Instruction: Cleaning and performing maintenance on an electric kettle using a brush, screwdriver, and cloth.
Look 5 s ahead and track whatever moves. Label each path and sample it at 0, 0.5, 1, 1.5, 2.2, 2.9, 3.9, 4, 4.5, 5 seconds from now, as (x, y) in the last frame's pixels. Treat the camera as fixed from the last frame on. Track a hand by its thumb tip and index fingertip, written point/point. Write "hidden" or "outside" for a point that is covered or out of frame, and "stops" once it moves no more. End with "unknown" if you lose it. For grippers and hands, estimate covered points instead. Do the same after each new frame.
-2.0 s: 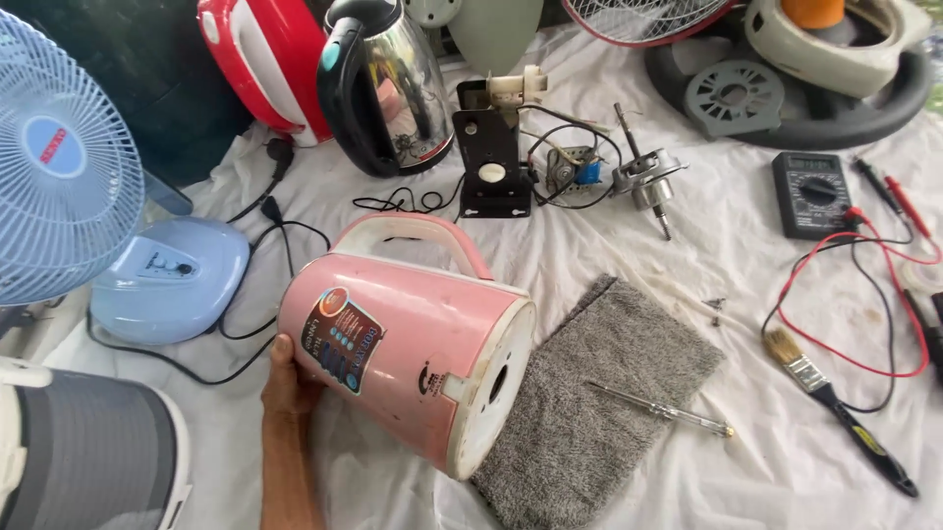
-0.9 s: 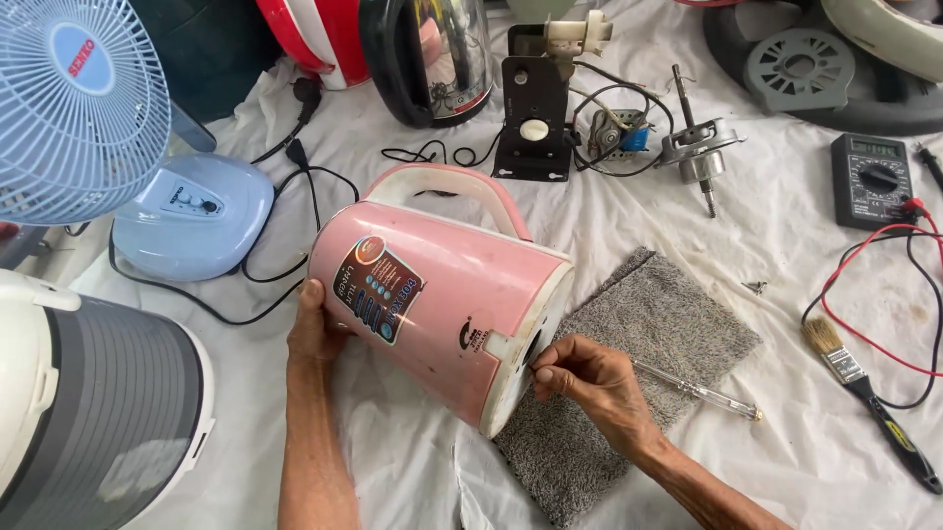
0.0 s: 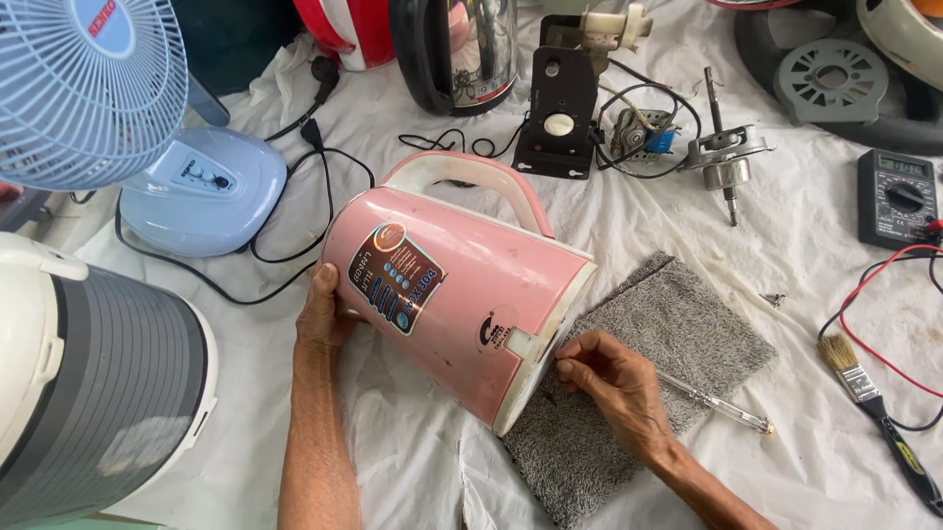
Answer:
small dark screw: (550, 396) (547, 388) (545, 379) (542, 371) (544, 368) (545, 365) hidden hidden hidden hidden
right hand: (565, 374)/(563, 361) (561, 408)/(553, 399) (576, 408)/(571, 402) (555, 384)/(554, 372) (546, 377)/(554, 363) (553, 379)/(555, 367) (548, 379)/(556, 367) stops

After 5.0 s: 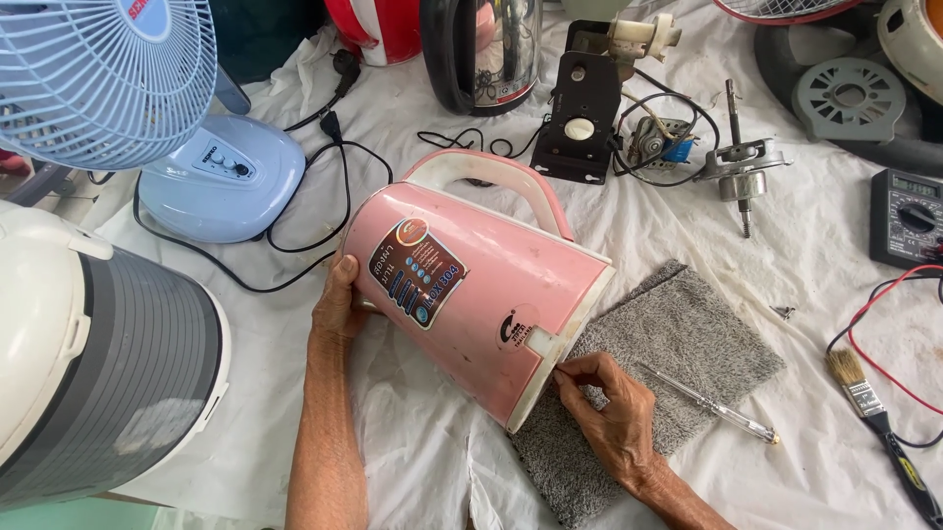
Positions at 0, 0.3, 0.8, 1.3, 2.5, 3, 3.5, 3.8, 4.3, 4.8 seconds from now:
clear-handled screwdriver: (712, 403) (712, 403) (712, 403) (712, 403) (621, 408) stops
right hand: (556, 383)/(566, 373) (559, 380)/(566, 372) (559, 384)/(567, 368) (564, 381)/(567, 369) (607, 420)/(593, 390) (607, 417)/(593, 384) (606, 413)/(591, 383) (602, 417)/(588, 388) (604, 415)/(597, 394) (600, 411)/(594, 394)

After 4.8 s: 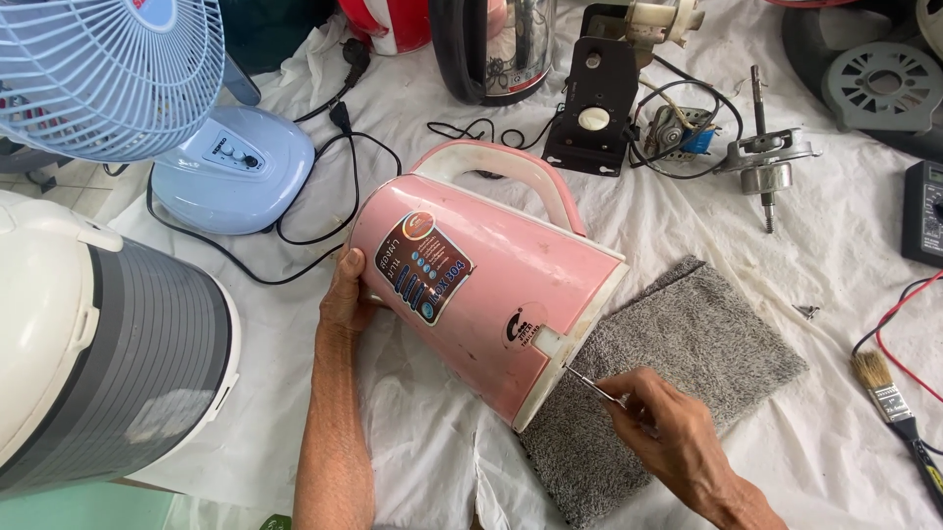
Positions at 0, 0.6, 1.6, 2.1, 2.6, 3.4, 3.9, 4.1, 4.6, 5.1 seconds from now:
clear-handled screwdriver: (629, 409) (627, 406) (683, 410) (683, 410) (683, 410) (683, 410) (683, 410) (683, 410) (654, 390) (645, 409)
right hand: (611, 411)/(605, 394) (610, 418)/(602, 401) (575, 377)/(582, 373) (570, 382)/(576, 380) (574, 382)/(579, 380) (574, 379)/(573, 380) (576, 380)/(580, 373) (572, 382)/(576, 375) (638, 392)/(639, 369) (640, 425)/(637, 399)

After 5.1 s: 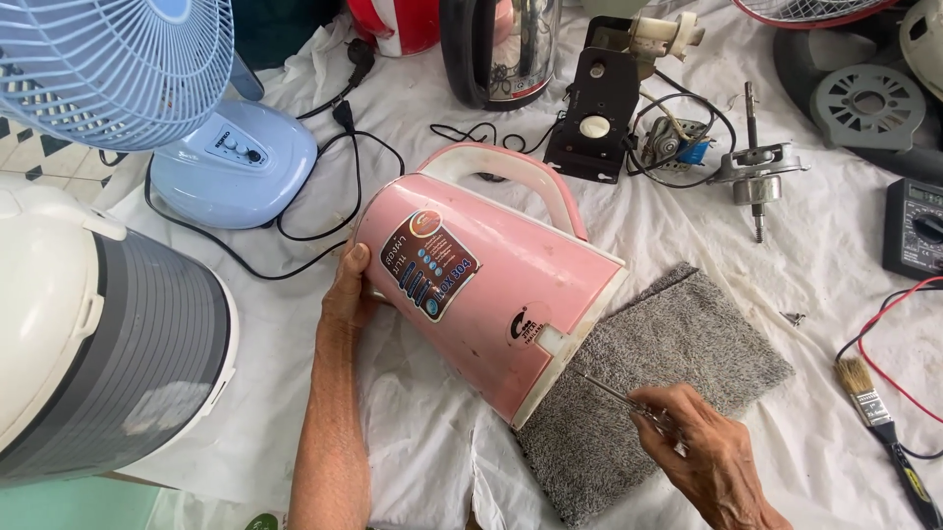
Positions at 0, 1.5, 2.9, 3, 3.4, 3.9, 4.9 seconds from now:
clear-handled screwdriver: (641, 409) (635, 424) (611, 427) (612, 421) stops
right hand: (635, 425)/(633, 399) (616, 429)/(628, 414) (624, 423)/(603, 413) (622, 420)/(604, 412) (611, 425)/(607, 409) (619, 414)/(607, 407) (616, 416)/(607, 405)

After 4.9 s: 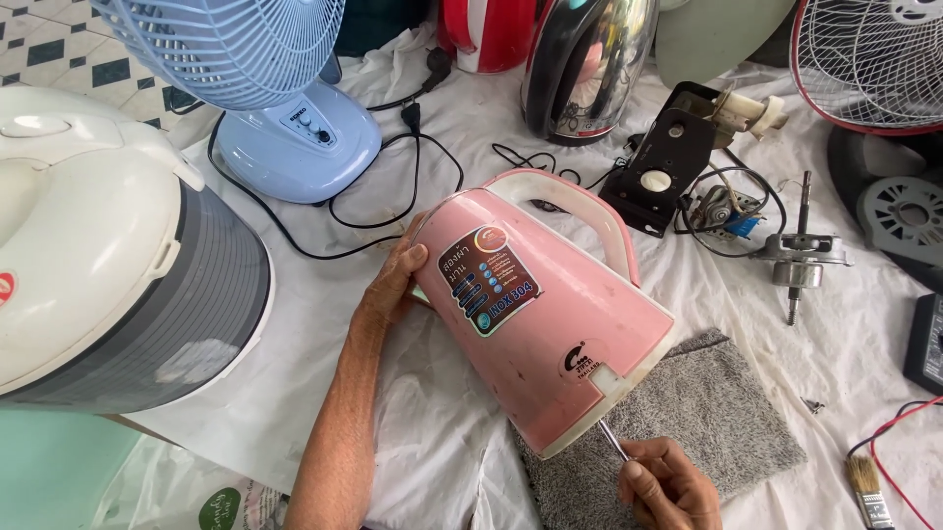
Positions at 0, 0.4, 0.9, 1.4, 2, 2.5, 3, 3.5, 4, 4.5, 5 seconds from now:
pink electric kettle: (542, 309) (552, 312) (563, 305) (601, 284) (582, 296) (566, 313) (588, 220) (539, 144) (473, 31) (437, 45) (457, 63)
clear-handled screwdriver: (631, 464) (708, 450) (712, 425) stops
black power cord with plug: (368, 225) (368, 225) (368, 225) (368, 225) (361, 227) (364, 234) (398, 254) (411, 251) (425, 265) (435, 267) (435, 269)
left hand: (428, 254)/(447, 211) (426, 253)/(448, 214) (385, 221)/(422, 205) (403, 220)/(399, 196) (417, 235)/(407, 238) (378, 233)/(373, 231) (417, 229)/(405, 253) (439, 244)/(438, 237) (465, 257)/(449, 277) (471, 267)/(452, 284) (468, 269)/(441, 287)
right hand: (631, 466)/(622, 454) (702, 460)/(705, 440) (604, 224)/(604, 182) (563, 189)/(560, 185) (555, 204)/(565, 199) (585, 207)/(564, 225) (656, 139)/(620, 108) (587, 118)/(575, 69) (500, 38)/outside (430, 83)/(450, 54) (405, 113)/(430, 74)

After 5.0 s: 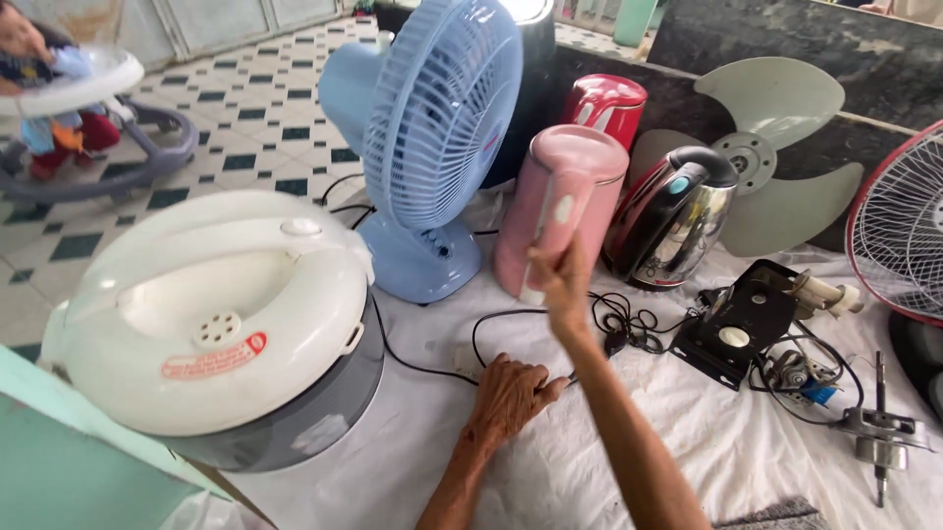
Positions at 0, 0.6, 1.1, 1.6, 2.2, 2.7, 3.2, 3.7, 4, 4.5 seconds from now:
grey cloth: (774, 518) (774, 518) (774, 518) (774, 518) (774, 518) (774, 518) outside (692, 416) (681, 414) (660, 442)
left hand: (560, 379)/(530, 392) (541, 387)/(526, 397) (562, 384)/(530, 391) (554, 381)/(522, 389) (555, 378)/(521, 388) (568, 382)/(534, 391) (562, 377)/(528, 388) (570, 384)/(537, 389) (564, 385)/(536, 387) (562, 383)/(542, 391)
right hand: (531, 248)/(555, 224) (500, 238)/(523, 214) (755, 479)/(745, 451) outside outside outside outside (673, 428)/(685, 383) (677, 416)/(670, 397) outside

